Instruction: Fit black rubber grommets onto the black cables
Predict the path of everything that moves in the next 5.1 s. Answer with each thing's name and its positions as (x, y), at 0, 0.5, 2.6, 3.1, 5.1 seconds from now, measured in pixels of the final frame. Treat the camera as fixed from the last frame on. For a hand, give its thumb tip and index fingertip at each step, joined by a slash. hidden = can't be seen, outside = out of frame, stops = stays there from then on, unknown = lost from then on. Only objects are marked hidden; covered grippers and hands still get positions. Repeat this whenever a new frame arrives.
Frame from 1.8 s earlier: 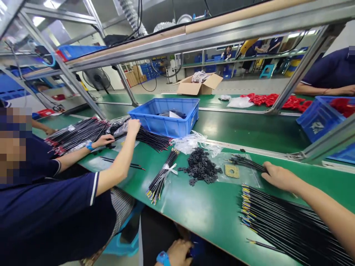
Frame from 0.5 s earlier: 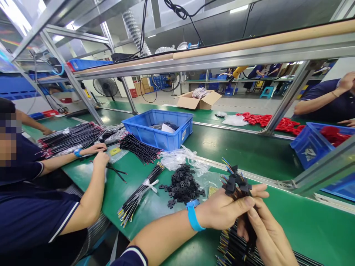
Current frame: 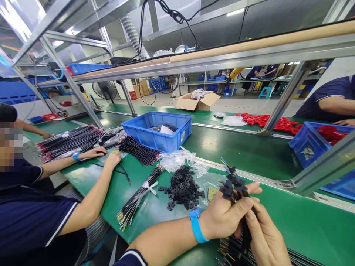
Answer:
bunch of black cables with grommets: (243, 216) (241, 209) (265, 196) stops
black cable: hidden hidden (246, 206) (255, 215) hidden
left hand: (253, 200)/(257, 183) (242, 189)/(253, 179) (195, 200)/(193, 194) (206, 202)/(206, 193) (209, 198)/(207, 191)
right hand: (243, 212)/(234, 198) (244, 210)/(233, 198) (242, 213)/(244, 210) (240, 207)/(236, 206) unknown

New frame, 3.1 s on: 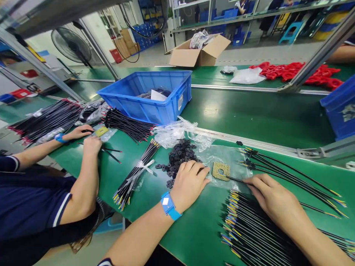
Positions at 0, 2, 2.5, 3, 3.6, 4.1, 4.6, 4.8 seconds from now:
black cable: (269, 192) hidden (291, 235) (294, 247) (292, 253) (291, 253) (301, 252) (308, 252)
black rubber grommet: hidden (219, 185) (232, 203) (238, 222) (244, 231) (245, 230) (254, 226) (264, 219)
left hand: (209, 179)/(209, 169) (219, 192)/(213, 176) (237, 217)/(226, 192) (249, 242)/(236, 198) (252, 250)/(246, 193) (254, 252)/(246, 195) (250, 246)/(234, 178) (220, 197)/(206, 162)

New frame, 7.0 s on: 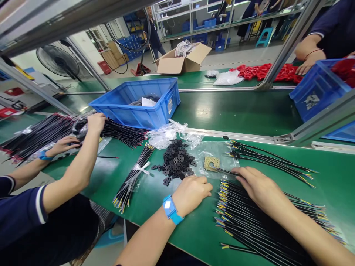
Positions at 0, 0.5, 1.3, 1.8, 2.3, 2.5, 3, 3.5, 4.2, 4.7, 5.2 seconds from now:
black cable: (261, 184) (260, 182) (250, 195) (253, 200) (258, 211) (260, 213) (258, 220) (261, 213) (273, 156) hidden hidden
black rubber grommet: hidden (207, 175) (203, 174) (213, 189) (224, 198) (226, 201) (227, 206) (232, 200) (245, 153) hidden hidden
left hand: (210, 195)/(207, 192) (209, 181)/(209, 175) (209, 180)/(202, 173) (220, 195)/(212, 183) (231, 207)/(222, 196) (232, 207)/(224, 198) (235, 214)/(228, 203) (209, 191)/(200, 166) (182, 156)/(180, 152) (189, 173)/(192, 168) (201, 180)/(199, 184)
right hand: (238, 176)/(232, 173) (240, 175)/(232, 171) (253, 202)/(240, 187) unknown

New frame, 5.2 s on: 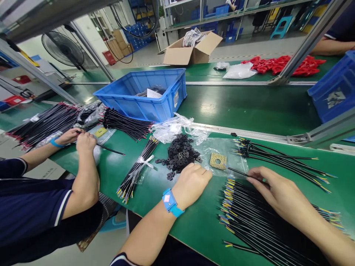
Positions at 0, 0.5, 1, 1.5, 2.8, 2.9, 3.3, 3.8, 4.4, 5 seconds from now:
black cable: (266, 184) (268, 181) (267, 186) (268, 198) (272, 218) (271, 218) (275, 214) (288, 163) (291, 169) (291, 169)
black rubber grommet: hidden (207, 183) (210, 167) (213, 171) (238, 202) (238, 202) (241, 199) (260, 154) (253, 170) (253, 170)
left hand: (206, 177)/(203, 181) (207, 184)/(209, 183) (215, 169)/(210, 164) (218, 174)/(213, 168) (240, 212)/(239, 200) (241, 212)/(239, 198) (233, 212)/(224, 166) (197, 169)/(199, 163) (202, 181)/(200, 183) (206, 180)/(213, 182)
right hand: (249, 178)/(248, 177) (244, 173)/(239, 169) (264, 188)/(254, 172) (270, 206)/(253, 188) (242, 205)/(236, 209) (241, 204)/(235, 208) (249, 203)/(241, 201) (267, 158)/(262, 154) (260, 192)/(253, 190) (244, 172)/(239, 170)

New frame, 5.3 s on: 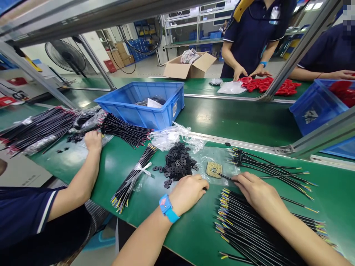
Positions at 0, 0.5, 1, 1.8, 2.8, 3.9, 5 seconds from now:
black cable: (263, 192) (271, 198) (260, 206) (261, 209) (263, 225) (291, 184) hidden
black rubber grommet: (205, 188) (204, 171) (209, 177) (216, 189) (230, 213) (262, 172) hidden
left hand: (205, 192)/(208, 190) (209, 178)/(204, 167) (207, 179)/(208, 173) (222, 197)/(217, 183) (238, 226)/(235, 205) (189, 167)/(184, 155) unknown
right hand: (237, 181)/(233, 180) (252, 189)/(242, 177) (254, 205)/(246, 190) (257, 210)/(238, 197) (235, 213)/(233, 225) (267, 176)/(260, 173) (252, 198)/(253, 195)

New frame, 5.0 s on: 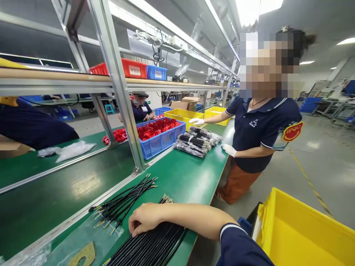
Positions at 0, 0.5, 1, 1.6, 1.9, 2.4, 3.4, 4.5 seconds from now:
black cable: (133, 231) (127, 227) (131, 225) (134, 221) (134, 222) (107, 249) (103, 265) outside
right hand: (133, 237)/(133, 232) (125, 234)/(123, 233) (121, 237)/(116, 240) (114, 239)/(114, 244) (110, 243)/(115, 241) (98, 261)/(93, 257) outside outside

